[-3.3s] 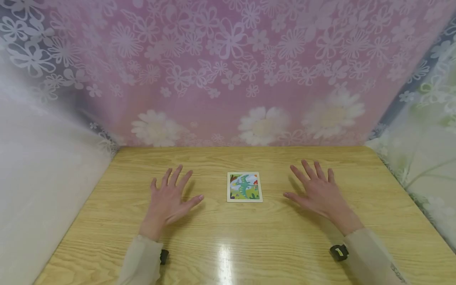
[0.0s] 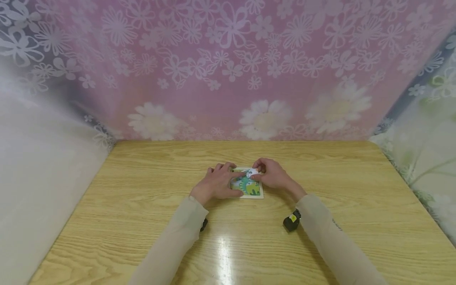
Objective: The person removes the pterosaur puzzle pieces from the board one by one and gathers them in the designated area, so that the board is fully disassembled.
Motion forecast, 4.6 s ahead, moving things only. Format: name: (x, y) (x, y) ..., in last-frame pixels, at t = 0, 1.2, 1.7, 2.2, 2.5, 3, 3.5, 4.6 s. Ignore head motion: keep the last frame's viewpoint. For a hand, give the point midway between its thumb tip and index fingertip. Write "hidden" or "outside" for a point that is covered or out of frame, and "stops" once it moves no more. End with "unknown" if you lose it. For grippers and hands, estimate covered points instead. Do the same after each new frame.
white and red corner puzzle piece: (253, 173) (277, 168) (288, 166) (287, 164) (288, 164) hidden hidden (288, 165)
right hand: (257, 173) (282, 165) (293, 163) (293, 161) (293, 161) (286, 165) (271, 175) (260, 182)

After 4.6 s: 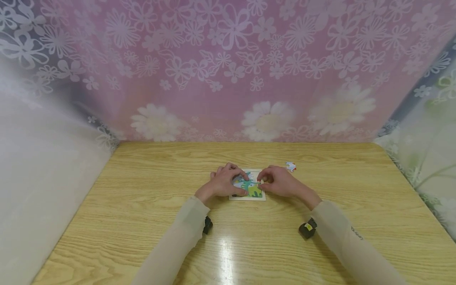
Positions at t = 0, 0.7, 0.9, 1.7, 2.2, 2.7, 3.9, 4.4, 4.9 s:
teal and red edge puzzle piece: (255, 184) (255, 184) (255, 183) (255, 183) (255, 182) (253, 182) (275, 179) (294, 176) (305, 169)
right hand: (262, 184) (263, 183) (263, 183) (263, 182) (263, 181) (263, 180) (282, 174) (301, 171) (313, 165)

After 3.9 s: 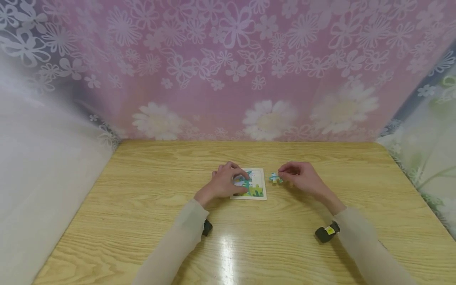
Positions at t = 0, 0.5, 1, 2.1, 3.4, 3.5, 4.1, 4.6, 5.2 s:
teal and red edge puzzle piece: (276, 178) (295, 176) (306, 168) stops
right hand: (284, 173) (303, 170) (314, 164) (312, 163) (272, 185) (270, 186) (263, 189) stops

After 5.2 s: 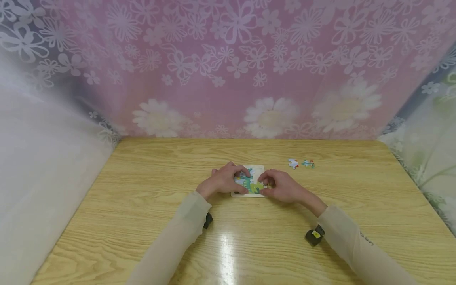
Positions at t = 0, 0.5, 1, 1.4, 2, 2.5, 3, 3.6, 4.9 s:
green corner puzzle piece: (257, 188) (257, 187) (264, 186) (274, 184) (293, 178) (310, 172) (323, 167) (325, 164) hidden
left hand: (254, 185) (254, 184) (254, 185) (254, 185) (254, 185) (254, 185) (253, 185) (254, 184) (249, 175)
right hand: (265, 187) (265, 186) (270, 181) (279, 180) (299, 173) (317, 167) (330, 161) (331, 159) (316, 160)

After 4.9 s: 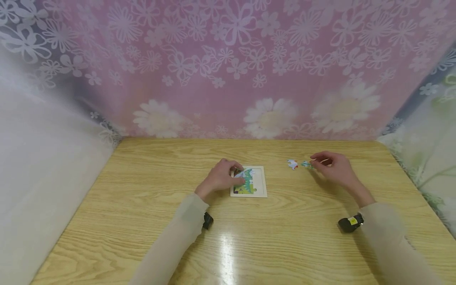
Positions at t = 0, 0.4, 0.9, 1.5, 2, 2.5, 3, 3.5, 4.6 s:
right hand: (315, 161) (297, 165) (276, 169) (261, 172) (258, 172) (257, 172) (255, 170) (255, 171) (257, 167)

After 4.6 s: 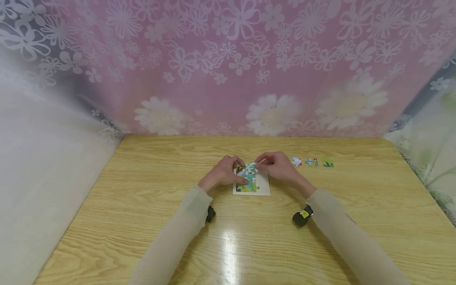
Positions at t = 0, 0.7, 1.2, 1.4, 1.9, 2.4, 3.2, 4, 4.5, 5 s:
teal and white edge puzzle piece: (250, 169) (276, 171) (288, 175) (291, 176) (297, 175) (296, 174) (297, 174) stops
right hand: (260, 165) (284, 168) (296, 173) (300, 173) (304, 172) (304, 171) (303, 169) (267, 174) (259, 177) (258, 178)

